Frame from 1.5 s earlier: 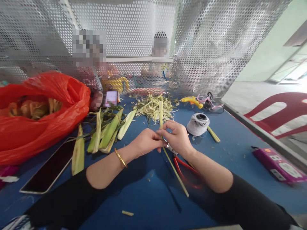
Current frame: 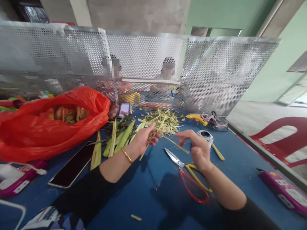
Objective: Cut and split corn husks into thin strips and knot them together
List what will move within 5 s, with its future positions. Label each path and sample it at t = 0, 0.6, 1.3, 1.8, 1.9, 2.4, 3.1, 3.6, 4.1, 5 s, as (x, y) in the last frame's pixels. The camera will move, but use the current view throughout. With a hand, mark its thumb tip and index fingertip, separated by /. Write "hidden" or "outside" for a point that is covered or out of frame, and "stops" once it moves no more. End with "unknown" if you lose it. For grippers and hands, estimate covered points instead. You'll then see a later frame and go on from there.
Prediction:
thin corn husk strips: (158, 133) (164, 143) (159, 139) (152, 132) (152, 132) (155, 134) (163, 135) (161, 135) (161, 133) (162, 136)
left hand: (156, 124)/(160, 133) (169, 146)/(164, 155) (159, 132)/(161, 141) (156, 125)/(160, 128) (154, 126)/(159, 127) (158, 128)/(157, 136) (163, 134)/(166, 136) (159, 132)/(158, 132) (165, 138)/(163, 137) (164, 138)/(164, 139)
right hand: (196, 148)/(173, 137) (159, 133)/(169, 139) (165, 135)/(165, 137) (158, 137)/(159, 141) (158, 138)/(159, 143) (156, 141)/(153, 145) (167, 132)/(170, 139) (166, 136)/(164, 141) (162, 133)/(161, 138) (178, 131)/(176, 134)

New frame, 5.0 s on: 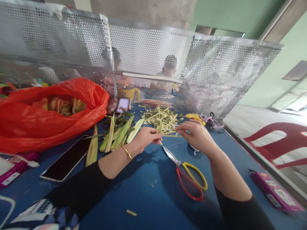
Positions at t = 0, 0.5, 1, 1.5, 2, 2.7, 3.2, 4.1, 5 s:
thin corn husk strips: (161, 134) (162, 135) (161, 133) (164, 136) (166, 143) (169, 149) (157, 134) (153, 127) (159, 134)
left hand: (163, 136)/(163, 137) (163, 136)/(162, 138) (163, 134)/(162, 135) (160, 140)/(161, 143) (162, 144)/(160, 148) (170, 152)/(165, 157) (162, 131)/(161, 134) (159, 123)/(156, 128) (164, 129)/(161, 137)
right hand: (178, 130)/(175, 132) (172, 144)/(164, 132) (169, 131)/(171, 136) (168, 133)/(163, 134) (166, 136)/(169, 141) (164, 128)/(167, 134) (155, 144)/(153, 146) (145, 159)/(143, 157) (165, 124)/(167, 130)

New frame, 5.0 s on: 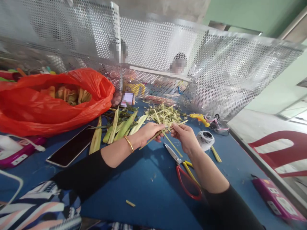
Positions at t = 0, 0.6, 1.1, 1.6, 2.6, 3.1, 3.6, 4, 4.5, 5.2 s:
thin corn husk strips: (163, 130) (165, 138) (167, 144) (164, 132) (163, 126) (161, 126) (160, 125) (164, 132) (163, 127) (162, 128)
left hand: (168, 126)/(165, 134) (171, 143)/(167, 146) (173, 146)/(165, 149) (169, 126)/(169, 137) (168, 126)/(168, 126) (163, 125)/(165, 125) (167, 128)/(162, 128) (169, 132)/(167, 136) (171, 129)/(167, 128) (167, 129)/(164, 127)
right hand: (170, 122)/(171, 128) (168, 128)/(173, 135) (167, 128)/(172, 135) (181, 119)/(179, 127) (162, 130)/(164, 138) (169, 127)/(168, 128) (168, 135)/(169, 140) (169, 124)/(171, 132) (159, 132)/(161, 140) (159, 135)/(161, 140)

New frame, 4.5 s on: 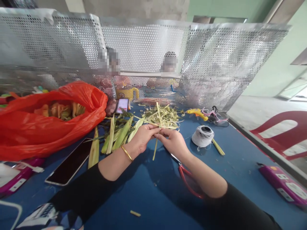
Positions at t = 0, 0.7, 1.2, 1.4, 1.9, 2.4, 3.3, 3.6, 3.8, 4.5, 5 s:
thin corn husk strips: (159, 128) (158, 130) (156, 127) (156, 127) (159, 131) (162, 137) (161, 134) (161, 133) (161, 136) (158, 129) (156, 128)
left hand: (167, 129)/(163, 129) (163, 131)/(160, 128) (161, 127)/(158, 128) (160, 129)/(158, 128) (164, 128)/(163, 135) (166, 136)/(165, 142) (163, 127)/(167, 137) (165, 132)/(166, 136) (164, 135)/(166, 140) (159, 126)/(161, 132) (162, 125)/(161, 127)
right hand: (156, 134)/(159, 142) (157, 138)/(159, 143) (160, 134)/(162, 140) (162, 137)/(163, 143) (164, 124)/(167, 131) (169, 123)/(175, 134) (184, 114)/(184, 115) (167, 122)/(170, 129) (174, 120)/(175, 131) (165, 128)/(164, 132) (161, 133)/(155, 133)

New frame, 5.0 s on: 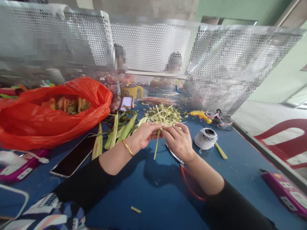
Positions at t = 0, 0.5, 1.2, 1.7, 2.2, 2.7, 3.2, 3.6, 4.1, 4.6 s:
thin corn husk strips: (160, 128) (166, 127) (161, 128) (166, 130) (165, 129) (162, 127) (165, 129) stops
left hand: (166, 125)/(165, 126) (169, 128)/(169, 129) (163, 128)/(162, 127) (167, 135)/(169, 135) (169, 132)/(166, 133) (165, 126)/(163, 126) (165, 128)/(162, 126) (166, 129)/(164, 128) (164, 130)/(164, 129) (166, 132)/(166, 131)
right hand: (165, 132)/(159, 133) (169, 128)/(168, 130) (163, 133)/(158, 132) (170, 126)/(168, 131) (173, 124)/(171, 123) (161, 132)/(162, 141) (170, 124)/(169, 126) (170, 131)/(172, 137) stops

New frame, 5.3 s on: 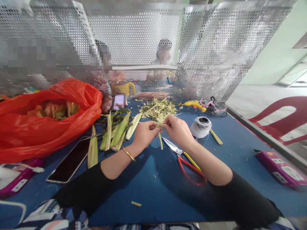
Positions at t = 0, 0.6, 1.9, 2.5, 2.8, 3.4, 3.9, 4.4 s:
thin corn husk strips: (160, 127) (164, 135) (154, 124) (153, 121) (149, 118) (153, 122) (160, 130) (162, 135)
left hand: (161, 129)/(162, 129) (163, 138)/(164, 143) (162, 123)/(159, 126) (159, 121)/(157, 124) (155, 117)/(154, 118) (159, 122)/(157, 124) (164, 127)/(161, 132) (167, 131)/(166, 139)
right hand: (164, 125)/(163, 127) (167, 125)/(169, 130) (154, 129)/(154, 133) (147, 141)/(150, 147) (149, 133)/(151, 129) (161, 127)/(165, 135) (162, 120)/(166, 125) (163, 119)/(170, 127)

